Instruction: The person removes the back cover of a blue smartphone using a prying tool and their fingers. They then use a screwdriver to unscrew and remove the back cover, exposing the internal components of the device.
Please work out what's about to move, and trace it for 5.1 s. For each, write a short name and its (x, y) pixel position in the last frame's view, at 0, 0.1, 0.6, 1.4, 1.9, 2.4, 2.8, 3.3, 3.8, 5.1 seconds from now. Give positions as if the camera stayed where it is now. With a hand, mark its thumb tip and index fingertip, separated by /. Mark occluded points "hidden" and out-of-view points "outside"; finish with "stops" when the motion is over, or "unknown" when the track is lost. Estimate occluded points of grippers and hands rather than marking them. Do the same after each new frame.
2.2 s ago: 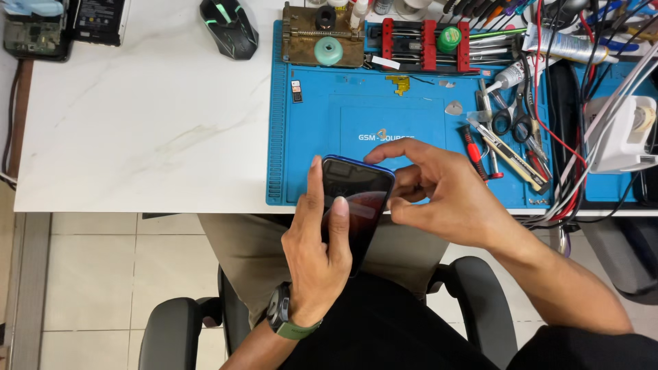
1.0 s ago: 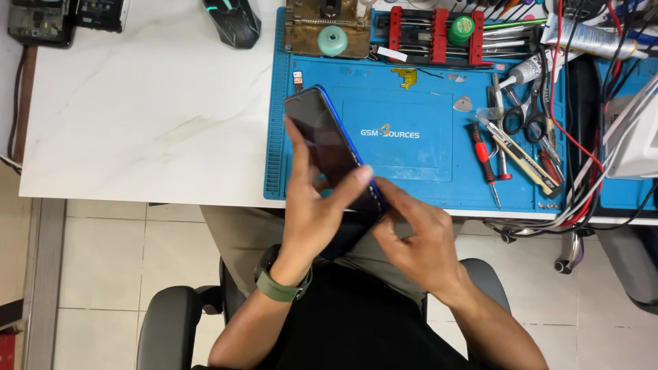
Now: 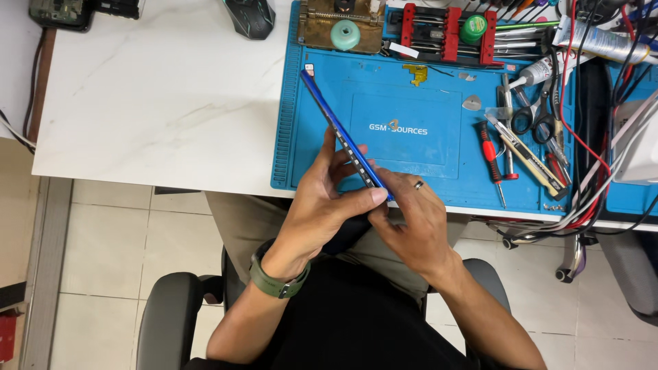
blue smartphone: (347, 138) (345, 139) (347, 120) (396, 162) (378, 168) (371, 175) (372, 220) (351, 299) (342, 307) (325, 308)
left hand: (380, 200)/(341, 128) (381, 200)/(355, 136) (377, 191)/(319, 105) (366, 214)/(376, 129) (348, 216)/(361, 140) (339, 222)/(356, 144) (324, 210)/(382, 198) (323, 304)/(356, 295) (314, 300)/(330, 301) (293, 298)/(309, 294)
right hand: (380, 200)/(377, 175) (376, 195)/(379, 174) (386, 217)/(384, 166) (438, 186)/(459, 141) (431, 187)/(437, 153) (433, 194)/(431, 164) (456, 253)/(425, 199) (386, 323)/(357, 323) (393, 340)/(373, 341) (396, 331)/(355, 316)

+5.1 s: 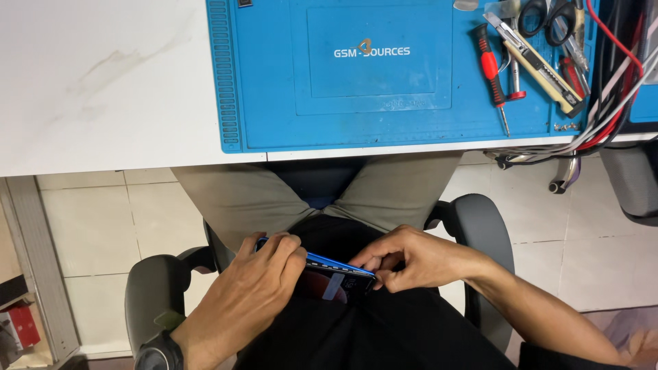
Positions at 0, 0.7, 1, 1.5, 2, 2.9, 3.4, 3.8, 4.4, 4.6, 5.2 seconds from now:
blue smartphone: (314, 272) (313, 247) (318, 240) (304, 222) (311, 206) (346, 237) (343, 239) (351, 239) (350, 177) (357, 173) (308, 137)
cream utility knife: (538, 68) (538, 68) (538, 68) (538, 68) (538, 68) (538, 68) (538, 68) (538, 68) (538, 68) (538, 68) (537, 54)
left hand: (277, 269)/(294, 261) (302, 306)/(282, 240) (321, 301)/(295, 234) (311, 273)/(330, 217) (270, 210)/(327, 171) (314, 238)/(367, 216) (317, 254)/(364, 205) (325, 259)/(369, 202) (379, 224)/(339, 130) (384, 223)/(343, 124) (324, 164)/(278, 111)
right hand: (393, 284)/(348, 275) (376, 268)/(353, 212) (358, 248)/(353, 208) (315, 315)/(320, 214) (345, 238)/(375, 154) (352, 226)/(352, 201) (350, 226)/(348, 206) (356, 224)/(346, 178) (366, 262)/(360, 170) (376, 258)/(369, 166) (522, 39)/(538, 8)

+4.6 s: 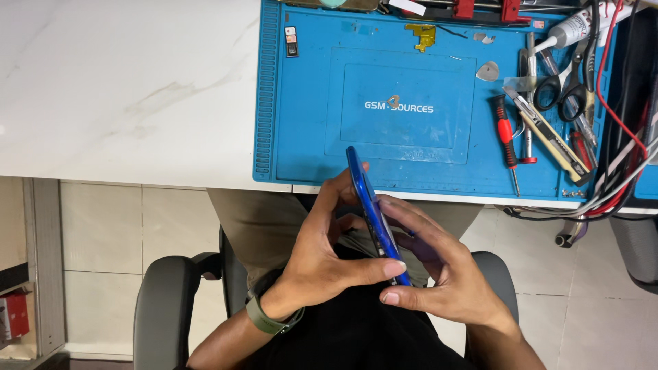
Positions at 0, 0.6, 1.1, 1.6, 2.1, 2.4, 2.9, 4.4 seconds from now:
blue smartphone: (376, 219) (338, 185) (334, 195) (316, 199) (317, 199) (316, 198) (316, 198) (367, 154)
cream utility knife: (551, 138) (552, 129) (564, 109) (469, 197) (457, 207) (456, 207) (469, 235) (492, 187)
left hand: (398, 271)/(368, 173) (348, 208)/(318, 163) (329, 220)/(341, 179) (328, 206)/(342, 190) (336, 210)/(344, 192) (334, 208)/(343, 192) (333, 205)/(342, 191) (386, 164)/(337, 161)
right hand: (386, 301)/(387, 213) (536, 118)/(552, 94) (552, 106)/(562, 102) (406, 194)/(400, 189) (395, 198)/(392, 189) (395, 199)/(393, 190) (398, 198)/(389, 186) (428, 155)/(423, 140)

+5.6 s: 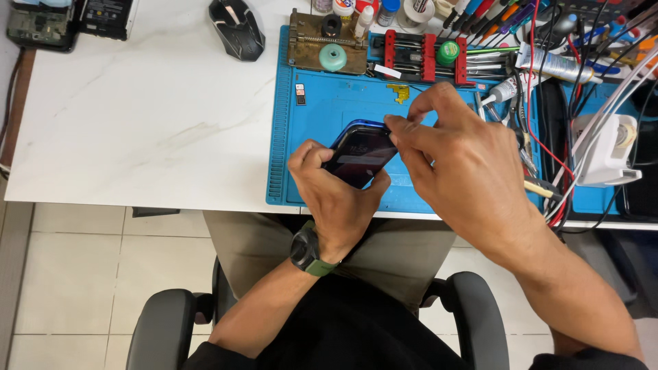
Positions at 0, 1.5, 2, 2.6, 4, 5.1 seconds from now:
blue smartphone: (360, 156) (358, 165) (364, 168) (368, 164) (362, 237) (331, 153)
cream utility knife: (488, 166) (467, 187) (483, 181) (502, 177) hidden (426, 181)
left hand: (374, 174)/(329, 161) (374, 174)/(326, 170) (379, 177)/(331, 173) (378, 175)/(336, 167) (373, 284)/(361, 214) (346, 169)/(361, 164)
right hand: (397, 136)/(393, 140) (398, 145)/(396, 155) (409, 159)/(408, 164) (471, 159)/(477, 158) (452, 209)/(459, 199) (386, 179)/(389, 170)

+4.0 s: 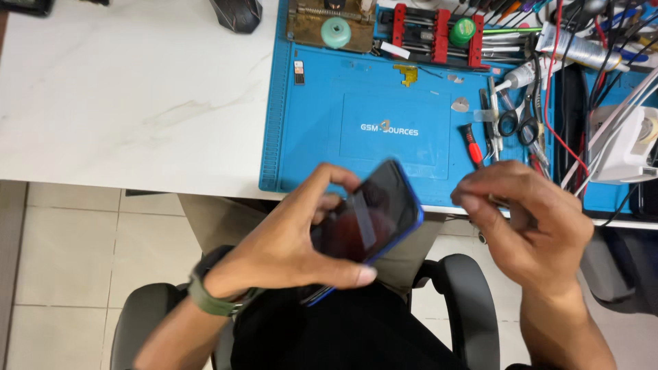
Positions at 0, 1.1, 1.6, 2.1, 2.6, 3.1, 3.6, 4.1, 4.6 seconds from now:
blue smartphone: (362, 228) (332, 132) (337, 128) (336, 130) (335, 133) (337, 129) (340, 125) stops
cream utility knife: hidden (435, 168) (429, 162) (454, 154) (481, 144) (484, 139) (499, 130) (471, 101) (485, 118)
left hand: (372, 282)/(362, 202) (348, 151)/(365, 145) (365, 137)/(362, 135) (368, 139)/(349, 138) (367, 135)/(347, 138) (372, 132)/(348, 137) (367, 129)/(353, 132) (338, 120)/(354, 124) (361, 128)/(361, 135)
right hand: (463, 202)/(471, 191) (391, 163)/(395, 153) (391, 164)/(395, 148) (431, 148)/(428, 136) (405, 155)/(396, 148) (407, 151)/(400, 148) (408, 151)/(404, 150) (403, 146)/(394, 155) (409, 154)/(392, 150)

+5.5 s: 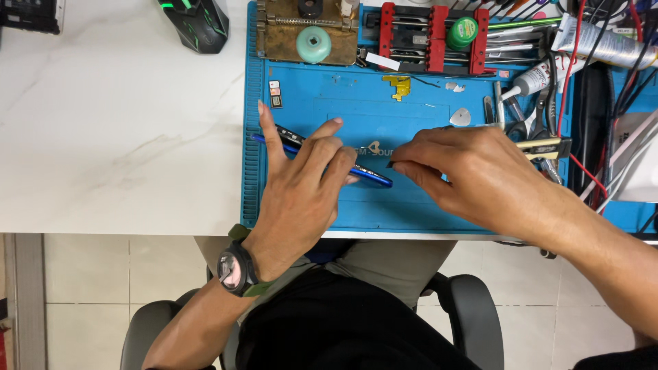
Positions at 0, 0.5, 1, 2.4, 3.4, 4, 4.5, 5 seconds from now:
blue smartphone: (323, 158) (323, 158) (320, 165) (322, 162) (347, 217) (351, 215) (357, 214) (350, 221)
cream utility knife: (493, 153) (486, 163) (467, 142) hidden (487, 254) (507, 241) (517, 242) (498, 259)
left hand: (357, 168)/(350, 164) (371, 172)/(346, 168) (348, 169)/(348, 175) (362, 170)/(349, 175) (348, 230)/(338, 244) (359, 227)/(347, 237) (341, 232)/(350, 242) (347, 255)/(346, 272)
right hand: (402, 174)/(393, 164) (392, 183)/(387, 177) (393, 186)/(380, 185) (440, 199)/(437, 191) (407, 267)/(400, 254) (422, 276)/(403, 255) (417, 275)/(399, 253) (414, 301)/(386, 273)

